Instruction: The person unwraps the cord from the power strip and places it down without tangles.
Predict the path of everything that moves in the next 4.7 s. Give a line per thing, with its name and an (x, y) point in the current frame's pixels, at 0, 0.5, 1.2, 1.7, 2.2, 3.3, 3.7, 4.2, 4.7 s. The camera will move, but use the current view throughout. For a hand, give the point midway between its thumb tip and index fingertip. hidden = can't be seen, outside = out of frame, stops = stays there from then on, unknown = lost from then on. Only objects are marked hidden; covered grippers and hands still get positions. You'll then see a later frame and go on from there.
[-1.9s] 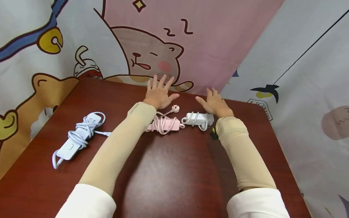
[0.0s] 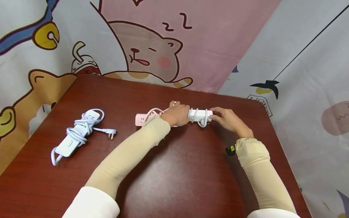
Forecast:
small white power strip with cord: (199, 116) (201, 111) (194, 101) (191, 97) (188, 93) (184, 89) stops
left hand: (192, 115) (193, 110) (188, 92) (185, 95) (181, 90) (177, 89) stops
right hand: (213, 114) (215, 110) (210, 97) (208, 94) (204, 89) (201, 89) (201, 89) (195, 87) (193, 87)

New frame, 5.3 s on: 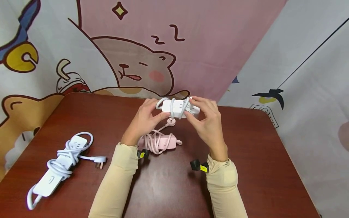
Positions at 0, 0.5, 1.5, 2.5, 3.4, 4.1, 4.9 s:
small white power strip with cord: (180, 108) (180, 111) (179, 110) (175, 107) (170, 104) (174, 109) (177, 112)
left hand: (173, 110) (173, 112) (171, 111) (167, 108) (161, 104) (165, 109) (168, 112)
right hand: (190, 106) (189, 108) (187, 108) (193, 107) (209, 103) (210, 103) (216, 101)

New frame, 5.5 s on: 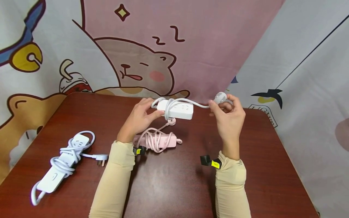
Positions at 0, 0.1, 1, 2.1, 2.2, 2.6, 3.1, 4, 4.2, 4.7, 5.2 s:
small white power strip with cord: (175, 110) (174, 109) (166, 102) (164, 99) (164, 100) (167, 103) (169, 106) (174, 114) stops
left hand: (166, 111) (166, 109) (158, 101) (155, 98) (155, 98) (158, 101) (160, 104) (166, 111) stops
right hand: (220, 99) (221, 99) (221, 103) (220, 112) (220, 112) (220, 111) (223, 108) (232, 105) (235, 104) (241, 102) (248, 100)

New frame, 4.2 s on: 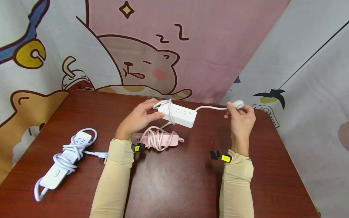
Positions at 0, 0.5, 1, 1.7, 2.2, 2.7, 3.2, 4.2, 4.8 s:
small white power strip with cord: (177, 114) (176, 116) (176, 115) (173, 111) (170, 106) (168, 100) (168, 101) (166, 99) (168, 103)
left hand: (169, 111) (169, 111) (168, 109) (165, 106) (161, 101) (158, 97) (158, 98) (156, 96) (159, 99)
right hand: (238, 104) (245, 101) (252, 100) (255, 100) (257, 100) (251, 103) (249, 102) (246, 101) (258, 98)

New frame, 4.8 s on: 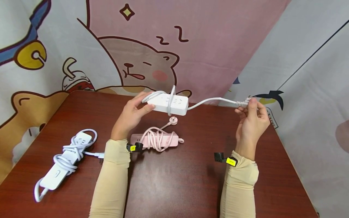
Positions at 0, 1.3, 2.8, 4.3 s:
small white power strip with cord: (168, 104) (166, 104) (161, 99) (165, 105)
left hand: (159, 100) (157, 101) (152, 96) (156, 101)
right hand: (256, 99) (260, 99) (244, 100) (252, 96)

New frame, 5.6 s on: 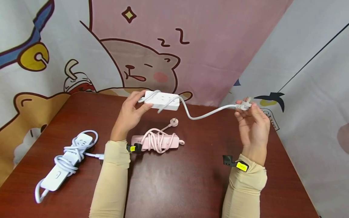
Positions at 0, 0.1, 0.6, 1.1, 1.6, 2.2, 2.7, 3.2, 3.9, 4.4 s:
small white power strip with cord: (162, 101) (161, 99) (161, 98) (161, 99) (164, 101) (168, 110) (167, 113) (162, 110) (146, 100) (132, 102)
left hand: (153, 98) (153, 97) (152, 96) (152, 96) (154, 97) (160, 105) (160, 107) (156, 104) (143, 96) (129, 101)
right hand: (254, 102) (251, 103) (232, 109) (231, 109) (230, 109) (240, 104) (257, 101) (270, 101) (263, 106) (248, 110)

